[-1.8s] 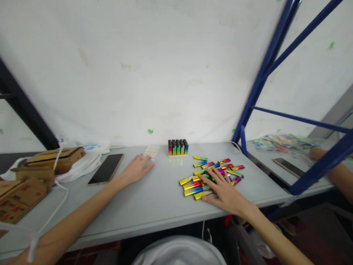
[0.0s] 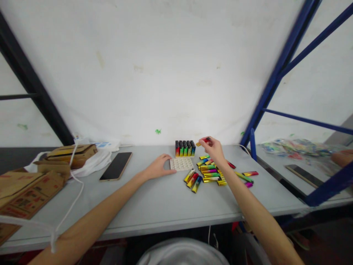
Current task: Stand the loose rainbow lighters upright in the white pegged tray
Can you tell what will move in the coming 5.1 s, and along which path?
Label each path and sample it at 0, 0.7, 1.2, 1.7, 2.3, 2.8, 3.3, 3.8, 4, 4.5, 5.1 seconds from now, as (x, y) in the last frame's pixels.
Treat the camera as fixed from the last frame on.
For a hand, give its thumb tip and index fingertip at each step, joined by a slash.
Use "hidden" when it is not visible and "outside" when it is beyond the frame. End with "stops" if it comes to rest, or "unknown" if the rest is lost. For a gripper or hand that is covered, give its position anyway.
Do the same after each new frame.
white pegged tray: (181, 163) (184, 165) (184, 166) (184, 167) (183, 168) (183, 168) (187, 167) (187, 167) (188, 167) (188, 166) (184, 167)
red and gold lighter: (203, 142) (197, 149) (192, 154) (186, 154) (180, 159) stops
green and gold lighter: (205, 157) (205, 157) (205, 157) (205, 157) (205, 157) (205, 157) (205, 156) (207, 151) (209, 146) (198, 148) (189, 156)
left hand: (176, 172)/(174, 161) (181, 174)/(179, 161) stops

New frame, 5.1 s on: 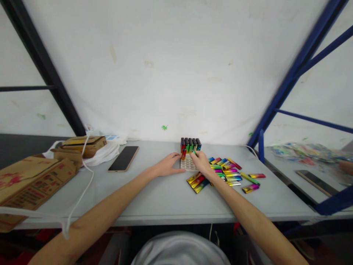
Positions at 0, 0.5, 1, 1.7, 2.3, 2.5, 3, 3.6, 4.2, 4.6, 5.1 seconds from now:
green and gold lighter: (195, 153) (195, 153) (189, 158) (185, 156) stops
blue and gold lighter: (201, 185) (201, 185) (201, 185) (201, 185) (201, 185) (201, 185) (200, 182) (196, 180) (200, 147) (194, 151) (192, 157)
right hand: (191, 153)/(194, 159) (191, 153)/(194, 159) (187, 152)/(191, 159) (185, 156)/(187, 158) (191, 155)/(193, 159) (195, 171)/(195, 171) (210, 183)/(196, 179) (201, 183)/(197, 180) (200, 141)/(198, 145) (191, 146)/(191, 149) (190, 148)/(193, 160)

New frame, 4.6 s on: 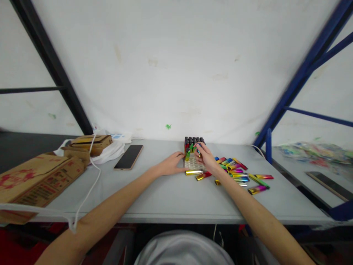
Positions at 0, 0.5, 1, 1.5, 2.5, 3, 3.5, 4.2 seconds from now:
blue and gold lighter: (199, 151) (196, 156) (197, 156) (195, 155) (188, 158) stops
gold lighter: (194, 172) (194, 172) (194, 172) (194, 172) (194, 172) (192, 173) (191, 159) (196, 157)
right hand: (196, 145)/(195, 148) (195, 148)/(197, 159) (196, 149)/(197, 159) (196, 145)/(190, 156) (188, 157)/(187, 156) (191, 174)/(194, 173) (192, 162)/(191, 166) (194, 149)/(193, 157)

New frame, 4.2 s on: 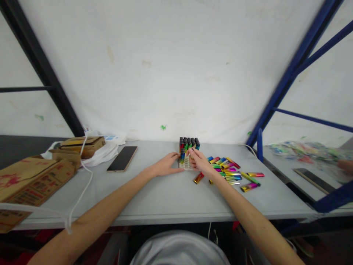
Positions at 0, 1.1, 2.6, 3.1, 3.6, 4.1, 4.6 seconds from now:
gold lighter: (190, 157) (190, 158) (182, 161) stops
red and gold lighter: (199, 178) (199, 178) (200, 176) (194, 148) (197, 150) (197, 152) (198, 154)
right hand: (188, 149)/(188, 157) (188, 150)/(186, 155) (202, 179)/(200, 178) (195, 149)/(194, 146) (196, 144)/(194, 148) (193, 147)/(196, 156) (194, 150)/(197, 158)

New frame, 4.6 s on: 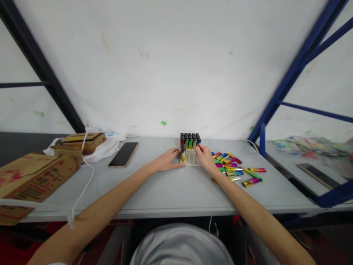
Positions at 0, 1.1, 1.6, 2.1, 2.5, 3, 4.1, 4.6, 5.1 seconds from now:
white pegged tray: (191, 158) (190, 160) (189, 161) (193, 158) (193, 159) (193, 159) (192, 160) (192, 161) (194, 168)
red and gold lighter: (199, 149) (185, 157) (183, 157) (180, 160) stops
blue and gold lighter: (211, 154) (211, 154) (211, 154) (210, 154) (209, 154) (208, 153) (208, 146) (200, 149) (200, 148)
left hand: (185, 165)/(184, 155) (185, 166)/(184, 155) (185, 166)/(184, 156) (185, 166)/(184, 155) (185, 166)/(184, 155) (187, 167)/(183, 155) (185, 166)/(184, 155) (185, 168)/(185, 156) (185, 174)/(187, 158)
right hand: (195, 145)/(198, 154) (186, 156)/(190, 160) (183, 159)/(187, 161) (197, 147)/(199, 153) (204, 154)/(209, 150) (204, 152)/(208, 149) (206, 148)/(204, 148) (197, 144)/(196, 150) (194, 144)/(198, 153)

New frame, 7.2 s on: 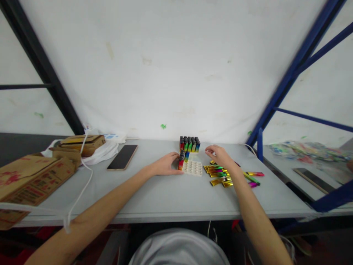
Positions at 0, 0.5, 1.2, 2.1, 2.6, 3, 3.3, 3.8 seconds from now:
red and gold lighter: (213, 162) (215, 159) (204, 150) (201, 153) (200, 156) (196, 155) (189, 157) (187, 159)
right hand: (206, 151)/(205, 152) (215, 163)/(211, 162) (202, 150)/(200, 151) (200, 144)/(202, 157) (198, 146)/(200, 158) (191, 151)/(191, 153) (191, 152)/(191, 154) (184, 158)/(189, 163)

